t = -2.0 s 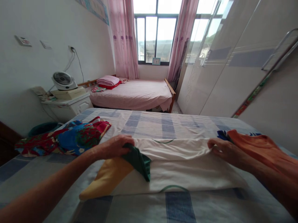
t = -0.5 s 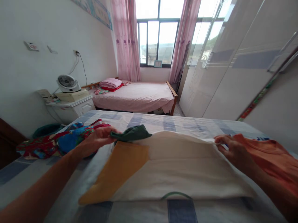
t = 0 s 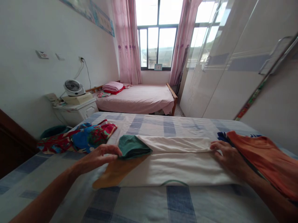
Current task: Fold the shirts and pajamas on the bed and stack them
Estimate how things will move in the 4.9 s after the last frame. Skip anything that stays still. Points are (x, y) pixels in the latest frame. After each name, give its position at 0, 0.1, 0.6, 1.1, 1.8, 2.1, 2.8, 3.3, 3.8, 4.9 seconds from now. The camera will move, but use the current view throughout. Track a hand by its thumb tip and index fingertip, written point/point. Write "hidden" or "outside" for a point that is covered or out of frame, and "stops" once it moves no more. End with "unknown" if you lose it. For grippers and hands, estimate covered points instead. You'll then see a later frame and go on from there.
left hand: (119, 156)/(122, 157) (120, 154)/(123, 157) (126, 136)/(126, 138) (121, 133)/(123, 132) (141, 153)/(140, 139) (142, 153)/(141, 139) (119, 173)/(122, 176) (119, 178)/(124, 167) (120, 183)/(121, 188) (126, 157)/(124, 162)
right hand: (215, 151)/(211, 149) (215, 152)/(211, 150) (208, 139)/(208, 141) (213, 137)/(214, 139) (217, 145)/(215, 144) (203, 141)/(201, 139) (232, 173)/(230, 173) (224, 173)/(217, 162) (212, 153)/(212, 155) (221, 154)/(216, 150)

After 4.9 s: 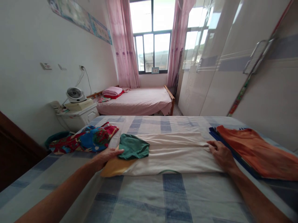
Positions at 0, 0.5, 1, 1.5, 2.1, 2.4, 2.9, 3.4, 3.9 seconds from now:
white T-shirt with green and yellow sleeves: (163, 152) (164, 153) (191, 153) (193, 152) (190, 153) (189, 153) (191, 153) (165, 134) (174, 153)
left hand: (127, 151)/(125, 156) (133, 150)/(132, 148) (200, 130)/(198, 127) (191, 169)/(192, 154) (162, 143)/(166, 135) (162, 147)/(172, 142) (176, 151)/(182, 148) (170, 113)/(165, 122) (192, 172)/(196, 168)
right hand: (210, 145)/(206, 143) (212, 145)/(208, 143) (213, 144)/(209, 143) (222, 138)/(217, 139) (198, 151)/(192, 148) (198, 150)/(193, 148) (201, 147)/(196, 146) (200, 145)/(195, 148) (190, 152)/(185, 153)

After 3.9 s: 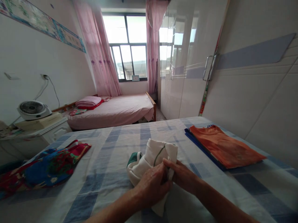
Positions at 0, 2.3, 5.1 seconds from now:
white T-shirt with green and yellow sleeves: (151, 164) (220, 156) (220, 156)
red and blue patterned pajama top: (44, 167) (44, 167) (144, 160)
left hand: (169, 182)/(173, 175) (146, 172)/(153, 171) (134, 166)/(135, 166)
right hand: (165, 160)/(161, 162) (193, 143)/(193, 137) (151, 166)/(147, 161)

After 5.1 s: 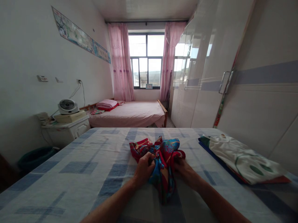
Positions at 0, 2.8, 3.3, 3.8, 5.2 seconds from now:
red and blue patterned pajama top: (159, 160) (166, 155) (144, 161) (145, 170) (151, 189)
left hand: (153, 161)/(154, 162) (122, 132)/(121, 132) (121, 173)/(132, 159) (121, 168)/(125, 171) (115, 153)/(116, 157)

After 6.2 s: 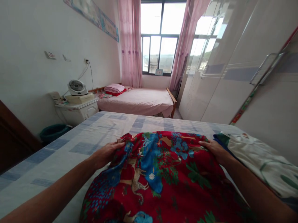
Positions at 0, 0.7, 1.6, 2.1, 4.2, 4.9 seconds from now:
red and blue patterned pajama top: (163, 177) (160, 126) (159, 147) (158, 163) (152, 162) (155, 161)
right hand: (196, 141)/(196, 141) (213, 137)/(210, 133) (227, 164)/(220, 159) (231, 185)/(224, 184) (182, 148)/(181, 152) (189, 130)/(187, 131)

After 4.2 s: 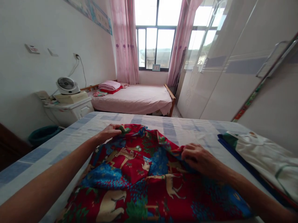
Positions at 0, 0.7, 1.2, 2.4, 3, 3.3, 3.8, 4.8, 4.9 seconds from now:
red and blue patterned pajama top: (151, 173) (155, 171) (155, 165) (161, 177) (162, 183) (155, 181) (146, 179) (150, 179) (151, 180)
left hand: (124, 134)/(127, 133) (127, 116)/(128, 113) (133, 121)/(130, 123) (110, 180)/(120, 168) (98, 171)/(104, 168) (111, 137)/(111, 142) (111, 139)/(114, 142) (126, 147)/(129, 138) (126, 149)/(131, 139)
right hand: (186, 155)/(184, 159) (192, 132)/(190, 132) (189, 128)/(188, 129) (209, 160)/(206, 159) (214, 161)/(207, 158) (157, 149)/(153, 148) (142, 158)/(138, 161) (181, 152)/(178, 150) (195, 152)/(193, 149)

